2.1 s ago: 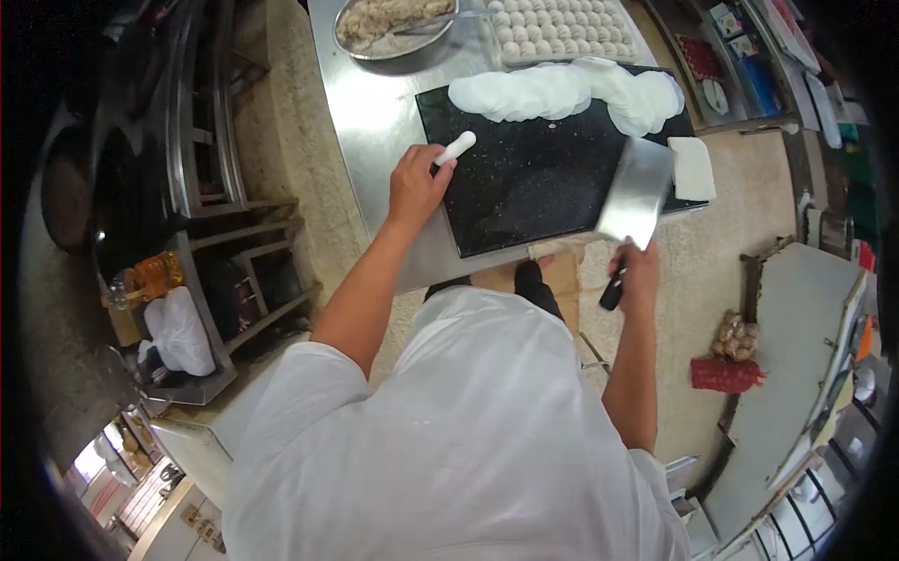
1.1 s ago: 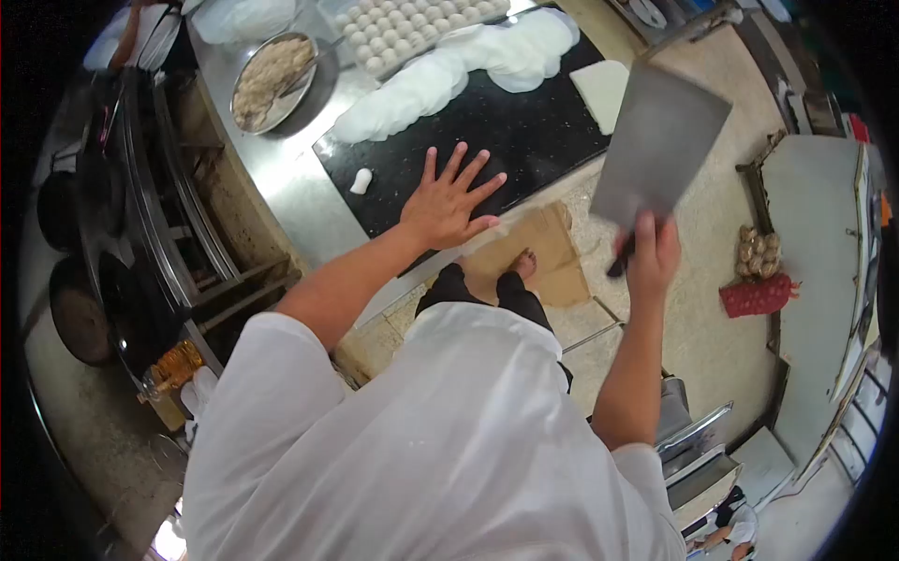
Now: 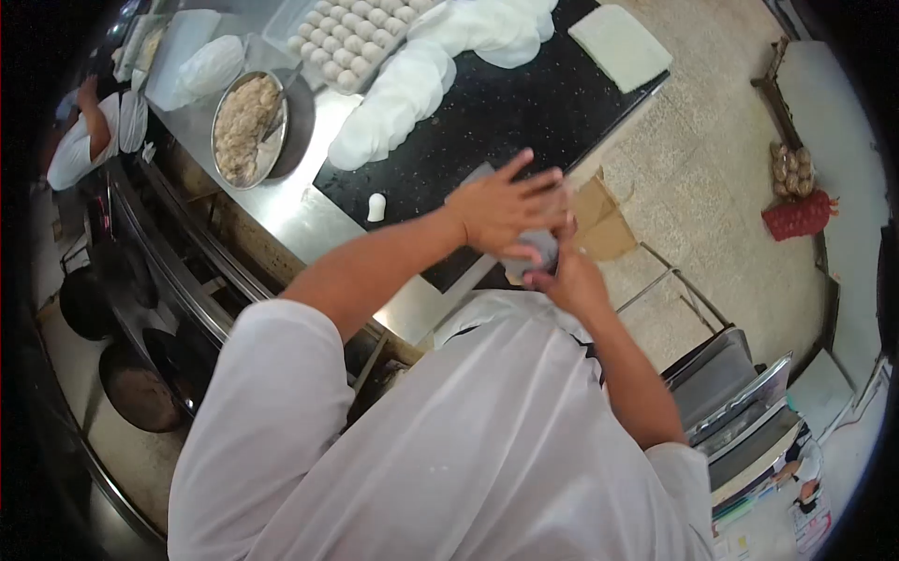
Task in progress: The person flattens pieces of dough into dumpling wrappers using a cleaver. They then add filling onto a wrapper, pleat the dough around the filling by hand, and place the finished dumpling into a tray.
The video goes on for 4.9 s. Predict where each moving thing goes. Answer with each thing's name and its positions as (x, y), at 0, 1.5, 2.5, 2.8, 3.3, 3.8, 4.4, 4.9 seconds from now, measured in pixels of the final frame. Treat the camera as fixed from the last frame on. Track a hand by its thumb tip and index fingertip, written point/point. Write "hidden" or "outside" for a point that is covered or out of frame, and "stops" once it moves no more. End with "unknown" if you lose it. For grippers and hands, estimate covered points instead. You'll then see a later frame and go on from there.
steel cleaver with black handle: (517, 231) (538, 217) (483, 169) (514, 224) (632, 59) (385, 237) (577, 212) (608, 101)
white dough dumpling wrapper: (382, 193) (382, 193) (480, 193) (406, 187) (350, 161) stops
left hand: (532, 256)/(568, 220) (563, 233)/(587, 187) (479, 196)/(471, 176) (353, 181)/(336, 163) (382, 210)/(361, 206) (379, 221)/(366, 212) (481, 237)/(464, 219) (535, 181)/(525, 131)
right hand: (530, 268)/(554, 237) (546, 259)/(568, 227) (528, 217)/(541, 195) (564, 246)/(563, 221) (630, 98)/(629, 110) (462, 263)/(464, 256) (618, 272)/(622, 267) (617, 142)/(619, 160)

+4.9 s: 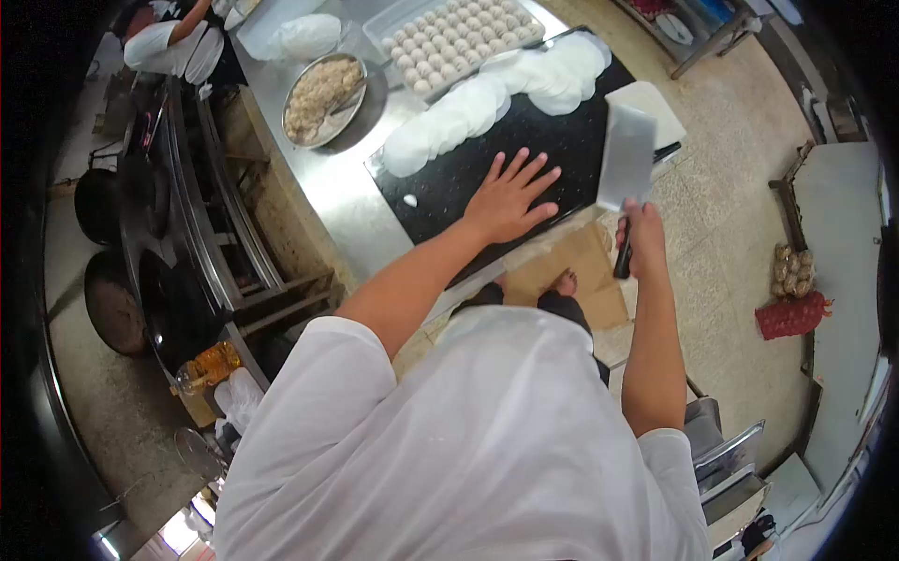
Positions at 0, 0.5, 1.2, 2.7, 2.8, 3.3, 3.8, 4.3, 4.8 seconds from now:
steel cleaver with black handle: (627, 158) (541, 228) (532, 272) (560, 226) (545, 278) (509, 202) (499, 197) stops
white dough dumpling wrapper: (501, 216) (501, 216) (501, 216) (501, 216) (505, 232) (485, 218) (457, 199) (426, 180) (454, 153)
left hand: (553, 209)/(554, 167) (561, 205)/(582, 169) (547, 267)/(582, 239) (565, 184)/(543, 157) (544, 218)/(515, 205) (485, 192)/(485, 184) (446, 188)/(450, 156) (394, 181)/(401, 165) (462, 152)/(449, 148)
right hand: (628, 193)/(626, 209) (550, 237)/(562, 239) (533, 298)/(564, 278) (551, 275)/(577, 260) (540, 321)/(566, 302) (523, 253)/(542, 242) (546, 181)/(542, 162) (540, 157)/(528, 140) (449, 82)/(451, 74)

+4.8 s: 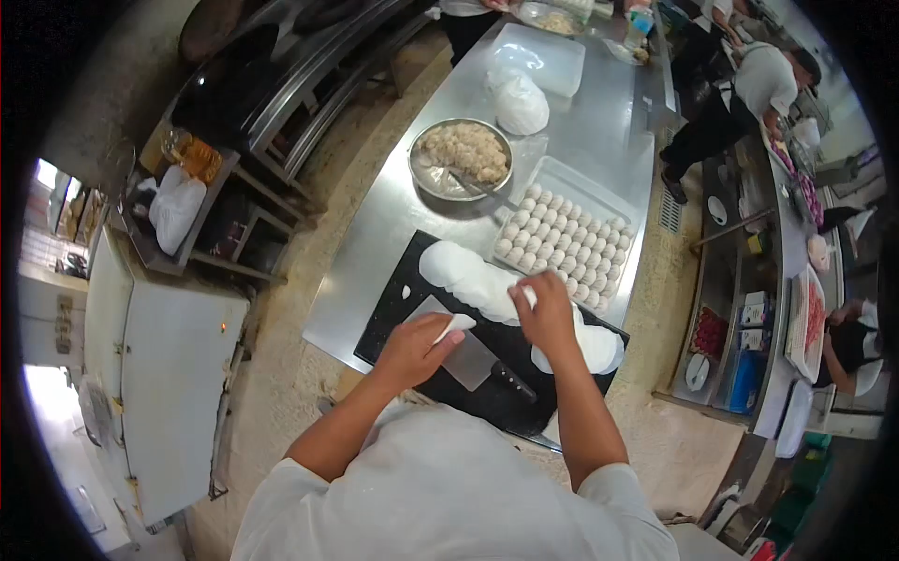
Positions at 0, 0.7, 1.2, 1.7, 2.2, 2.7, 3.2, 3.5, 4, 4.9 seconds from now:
white dough dumpling wrapper: (457, 325) (449, 308) (404, 236) (413, 228) (440, 221) (431, 221) (439, 222) (437, 226) (403, 229) (443, 310)
flat metal filling spatula: (483, 189) (494, 179) (508, 169) (497, 174) (480, 195) (500, 174) (471, 214) (477, 218) (467, 210) (490, 223)
left hand: (459, 335)/(459, 320) (437, 310)/(446, 285) (407, 226)/(405, 205) (422, 216)/(418, 225) (412, 195)/(432, 200) (402, 199)/(424, 199) (411, 198)/(438, 200) (408, 201)/(439, 205) (374, 208)/(407, 205) (371, 327)/(458, 282)
right hand: (513, 287)/(522, 283) (504, 184)/(505, 185) (532, 177)/(526, 173) (527, 173)/(515, 170) (512, 191)/(508, 190) (519, 177)/(511, 173) (509, 210)/(497, 205) (517, 223)/(506, 216) (503, 220)/(497, 212) (473, 320)/(485, 308)

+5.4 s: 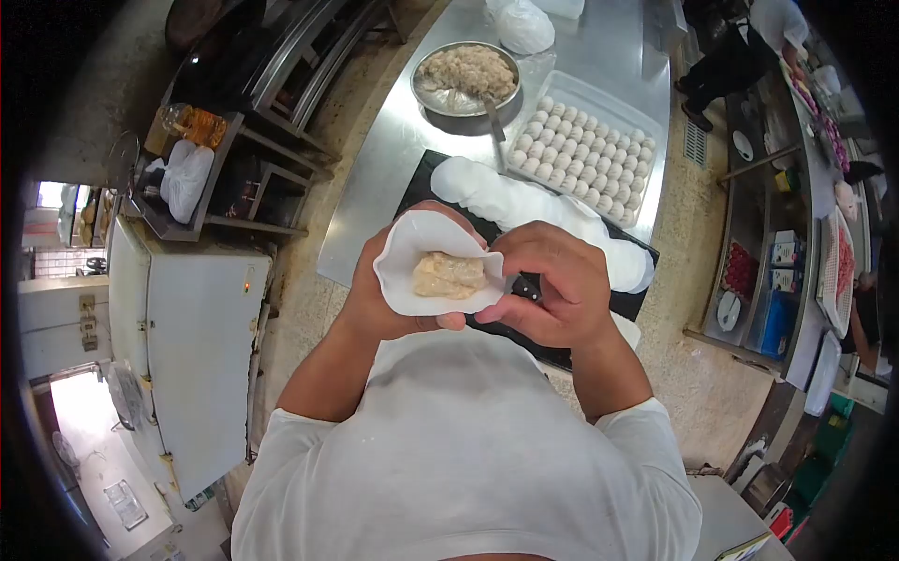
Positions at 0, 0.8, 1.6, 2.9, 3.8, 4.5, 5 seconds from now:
white dough dumpling wrapper: (455, 180) (455, 180) (455, 180) (455, 180) (455, 180) (455, 180) (481, 186)
white dough dumpling wrapper: (438, 266) (445, 287) (450, 276) (481, 262) (511, 241) (642, 139) hidden
left hand: (466, 337)/(465, 235) (486, 333)/(483, 269) (471, 296)/(458, 243) (489, 278)/(488, 236) (498, 239)/(518, 199) (529, 184)/(536, 164) (471, 172)/(479, 157)
right hand: (476, 302)/(495, 268) (489, 289)/(494, 269) (486, 287)/(482, 268) (495, 264)/(498, 250) (520, 259)/(513, 222) (639, 131)/(643, 119) (633, 138)/(619, 128)

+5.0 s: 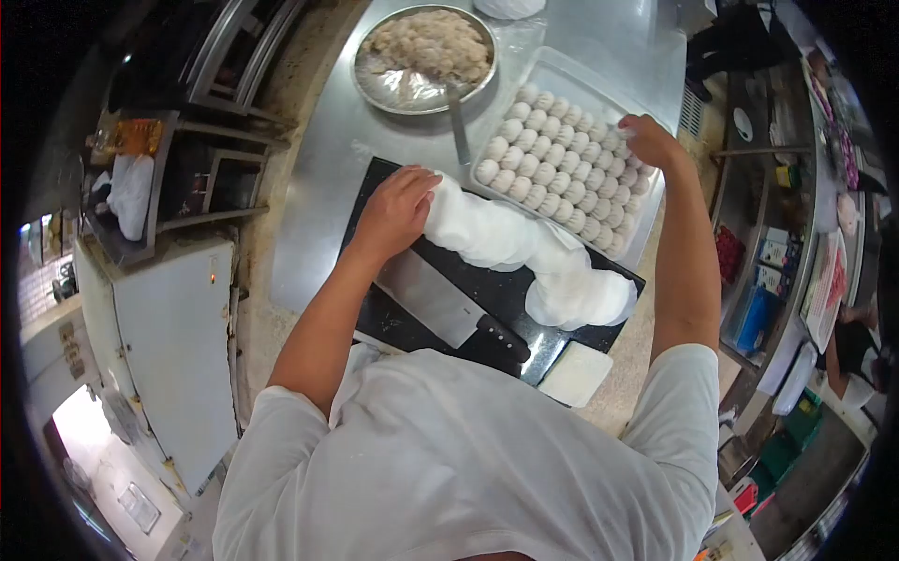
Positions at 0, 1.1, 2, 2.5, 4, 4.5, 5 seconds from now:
white dough dumpling wrapper: (441, 208) (396, 222) (352, 142) (373, 139) (350, 139) (355, 149) (369, 141)
flat metal filling spatula: (458, 129) (480, 90) (458, 82) (445, 108) (445, 104) (453, 106) (400, 142)
left hand: (428, 194)/(439, 173) (379, 216)/(377, 212) (339, 137)/(350, 126) (347, 112)/(375, 110) (324, 119)/(347, 114) (332, 126)/(354, 121) (340, 117)/(371, 114)
right hand: (635, 138)/(619, 121) (499, 93)/(496, 89) (497, 93)/(477, 83) (480, 107)/(467, 103) (481, 104)/(477, 105) (484, 106)/(477, 105) (446, 147)/(437, 137)

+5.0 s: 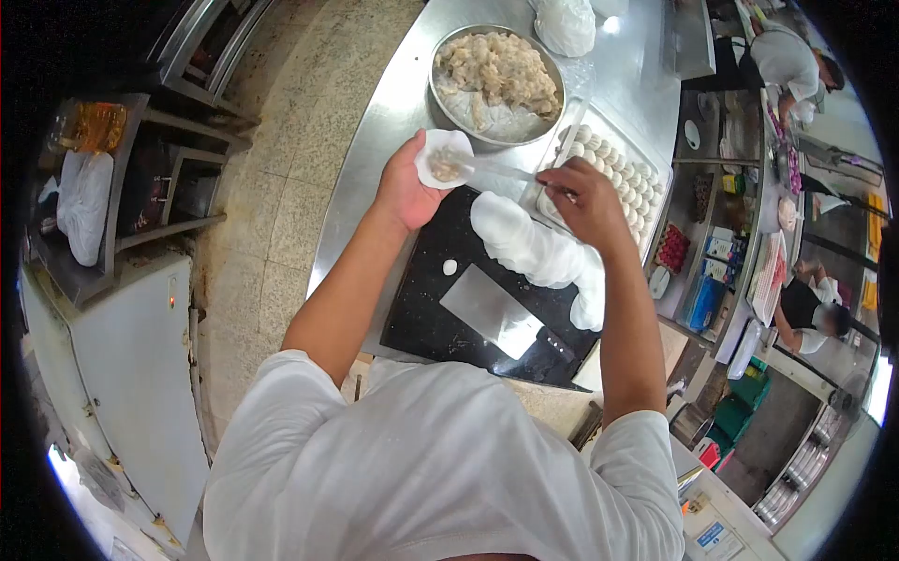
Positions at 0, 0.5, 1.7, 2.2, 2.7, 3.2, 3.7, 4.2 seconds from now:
white dough dumpling wrapper: (444, 160) (454, 170) (498, 291) (605, 400) (611, 441) (606, 439) (620, 436) (626, 436)
flat metal filling spatula: (503, 173) (505, 183) (551, 162) stops
left hand: (419, 128)/(450, 131) (431, 133)/(467, 141) (453, 275)/(498, 245) (610, 432)/(612, 352) (611, 449)/(636, 426) (606, 434)/(624, 419) (628, 439)/(641, 424) (620, 441)/(635, 421)
right hand: (554, 188)/(544, 177) (561, 199)/(550, 187) (534, 285)/(547, 279) (623, 439)/(646, 386) (618, 429)/(641, 426) (619, 429)/(643, 429) (623, 423)/(645, 425) (629, 429)/(652, 432)

